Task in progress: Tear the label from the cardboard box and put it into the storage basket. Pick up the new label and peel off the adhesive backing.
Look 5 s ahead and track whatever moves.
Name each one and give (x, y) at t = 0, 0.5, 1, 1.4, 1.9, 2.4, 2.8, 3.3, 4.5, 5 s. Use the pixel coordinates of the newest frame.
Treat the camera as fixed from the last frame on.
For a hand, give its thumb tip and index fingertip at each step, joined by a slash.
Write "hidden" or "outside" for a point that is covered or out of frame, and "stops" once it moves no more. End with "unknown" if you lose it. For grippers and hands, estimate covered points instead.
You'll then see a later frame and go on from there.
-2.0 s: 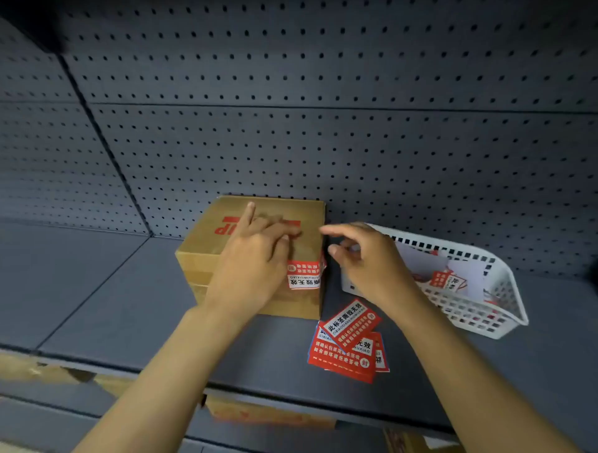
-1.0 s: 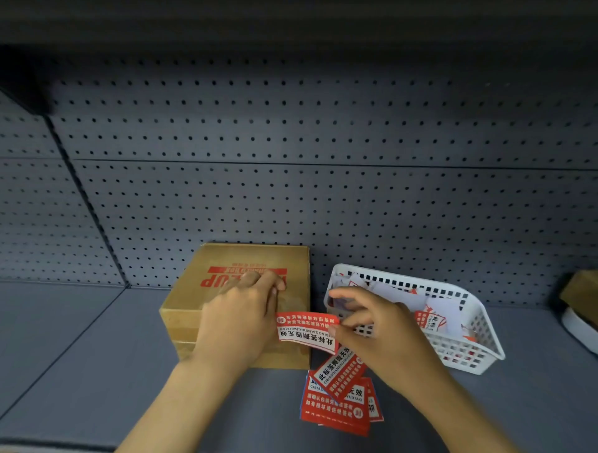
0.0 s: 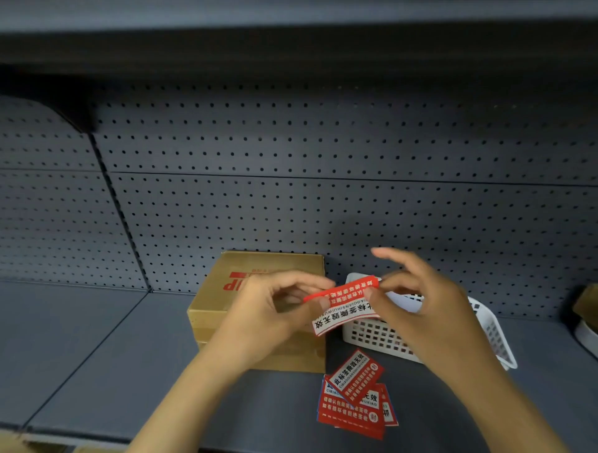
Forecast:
red and white label, worn and creased: (344, 305) (332, 300) (321, 296) (325, 306) (352, 289) (423, 288) (400, 295) (409, 307) stops
red and white label with Chinese text: (355, 375) (355, 375) (355, 375) (355, 375) (355, 375) (355, 375) (355, 375) (355, 375) (368, 349) (362, 255)
left hand: (331, 305)/(335, 287) (327, 300)/(327, 267) (327, 283)/(321, 244) (343, 291)/(338, 280) (345, 268)/(335, 278) (359, 266)/(359, 278) (347, 279)/(348, 261) (360, 322)/(374, 302) (350, 350)/(366, 336) (340, 268)/(338, 263)
right hand: (366, 293)/(369, 252) (347, 285)/(345, 274) (327, 289)/(313, 284) (328, 293)/(318, 295) (343, 293)/(340, 284) (443, 280)/(424, 281) (406, 290)/(403, 275) (390, 323)/(380, 315) (374, 337)/(377, 329) (385, 253)/(392, 235)

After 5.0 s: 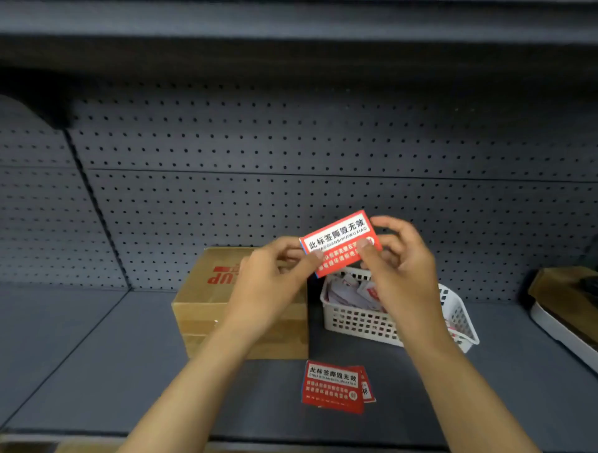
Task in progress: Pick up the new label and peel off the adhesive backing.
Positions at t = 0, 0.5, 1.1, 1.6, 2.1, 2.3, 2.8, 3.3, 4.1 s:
red and white label with Chinese text: (340, 243) (315, 247) (269, 246) (268, 261) (262, 284) (263, 288) (259, 279) (260, 278) (295, 248)
white label backing paper: hidden hidden hidden hidden (257, 288) (259, 292) (257, 287) (256, 283) (261, 252)
left hand: (320, 256)/(318, 251) (288, 257)/(294, 257) (264, 257)/(273, 256) (267, 265)/(272, 269) (266, 266)/(269, 273) (266, 269)/(269, 274) (265, 271)/(267, 278) (263, 263)/(266, 268) (237, 250)/(242, 265)
right hand: (361, 240)/(367, 223) (307, 244)/(305, 230) (281, 258)/(278, 247) (282, 268)/(276, 255) (273, 276)/(268, 262) (272, 282)/(267, 267) (274, 277)/(267, 263) (266, 268)/(260, 264) (318, 242)/(306, 246)

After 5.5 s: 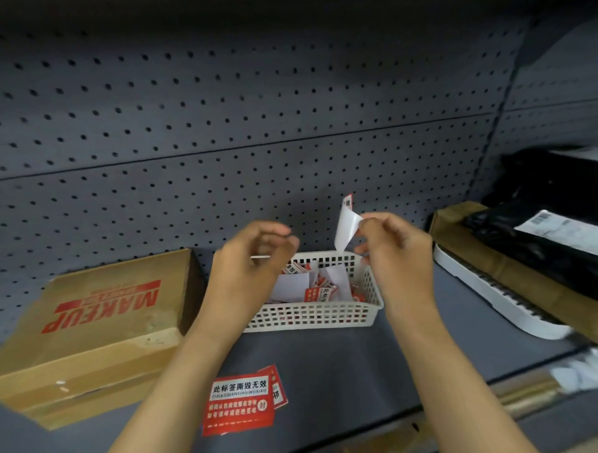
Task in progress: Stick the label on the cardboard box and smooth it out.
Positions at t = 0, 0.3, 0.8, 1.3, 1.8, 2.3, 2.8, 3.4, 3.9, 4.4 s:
red and white label with Chinese text: (348, 222) (277, 235) (134, 289) (52, 365) (64, 397) (76, 393) (75, 393) (72, 394) (74, 394) (84, 390)
left hand: (295, 240)/(291, 234) (286, 265)/(278, 229) (93, 294)/(103, 281) (11, 367)/(10, 361) (31, 397)/(26, 388) (52, 389)/outside (54, 391)/(4, 404) (57, 385)/(22, 350) (41, 394)/(26, 346) (58, 392)/(32, 346)
right hand: (367, 225)/(352, 226) (285, 241)/(264, 236) (170, 275)/(175, 282) (90, 347)/(95, 349) (97, 386)/(110, 388) (113, 380)/(127, 383) (104, 379)/(127, 382) (59, 378)/(96, 327) (90, 366)/(101, 330) (112, 367)/(105, 329)

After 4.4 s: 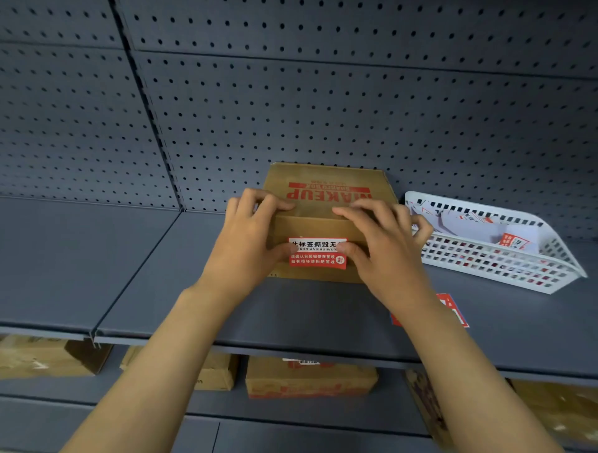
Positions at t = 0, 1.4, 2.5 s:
left hand: (295, 248)/(288, 206) (297, 264)/(287, 206) (290, 262)/(289, 205)
right hand: (339, 243)/(341, 211) (336, 268)/(341, 210) (341, 267)/(341, 209)

